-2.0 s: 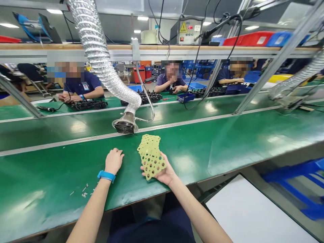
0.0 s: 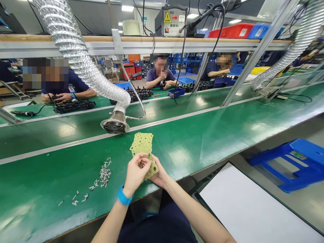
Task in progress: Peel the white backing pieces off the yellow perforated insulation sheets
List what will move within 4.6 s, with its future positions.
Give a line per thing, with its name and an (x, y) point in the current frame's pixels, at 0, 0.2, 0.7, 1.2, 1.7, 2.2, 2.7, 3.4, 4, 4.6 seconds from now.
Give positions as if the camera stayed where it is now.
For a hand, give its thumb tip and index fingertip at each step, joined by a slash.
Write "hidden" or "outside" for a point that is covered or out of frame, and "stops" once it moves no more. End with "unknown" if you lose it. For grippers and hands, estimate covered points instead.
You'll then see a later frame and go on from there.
left hand: (151, 161)/(148, 155) (152, 162)/(149, 156) (151, 162)/(150, 156) (151, 162)/(150, 156) (150, 163)/(149, 155) (149, 164)/(150, 155) (148, 165)/(151, 156) (147, 166)/(149, 157) (147, 168)/(150, 159) (150, 163)/(150, 157)

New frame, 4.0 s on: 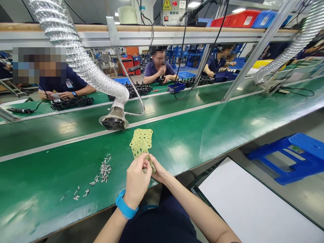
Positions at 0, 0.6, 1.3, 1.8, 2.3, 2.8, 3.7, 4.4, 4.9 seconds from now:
left hand: (147, 163)/(150, 155) (150, 159)/(149, 153) (150, 158)/(149, 150) (149, 157)/(147, 151) (149, 161)/(151, 155) (148, 162)/(145, 155) (148, 162)/(148, 155) (148, 161)/(149, 156) (108, 153)/(109, 152)
right hand: (149, 153)/(144, 160) (150, 151)/(140, 160) (150, 150)/(142, 159) (150, 150)/(141, 159) (150, 152)/(142, 161) (149, 153)/(140, 160) (147, 153)/(139, 159) (148, 153)/(139, 160) (148, 152)/(137, 155)

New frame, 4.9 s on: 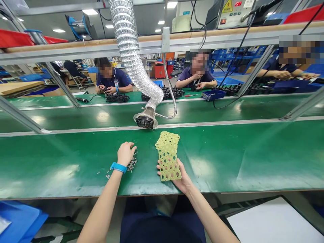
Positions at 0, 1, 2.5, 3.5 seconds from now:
left hand: (137, 146)/(137, 146) (167, 160)/(170, 161) (173, 157)/(173, 152) (174, 160)/(177, 155)
right hand: (176, 157)/(163, 156) (176, 156)/(166, 160) (176, 156)/(168, 162) (175, 157)/(169, 164)

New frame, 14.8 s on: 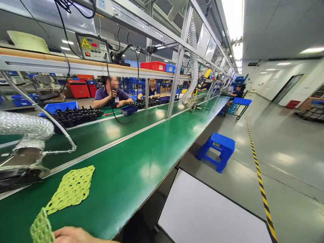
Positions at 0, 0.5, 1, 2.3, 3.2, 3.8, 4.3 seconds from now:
yellow perforated insulation sheet: hidden (44, 242) (47, 233) outside outside outside outside

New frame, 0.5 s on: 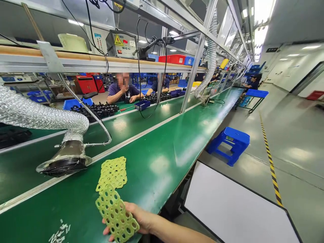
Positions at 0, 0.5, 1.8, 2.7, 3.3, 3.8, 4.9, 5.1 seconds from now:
yellow perforated insulation sheet: (116, 214) (115, 207) (111, 225) (113, 226) (115, 224) (114, 226) (112, 226) (109, 227)
right hand: (123, 205)/(106, 220) (124, 192)/(102, 209) (117, 203)/(100, 220) (119, 206)/(109, 225) (120, 204)/(108, 221) (120, 205)/(107, 221) (116, 211)/(103, 227) unknown

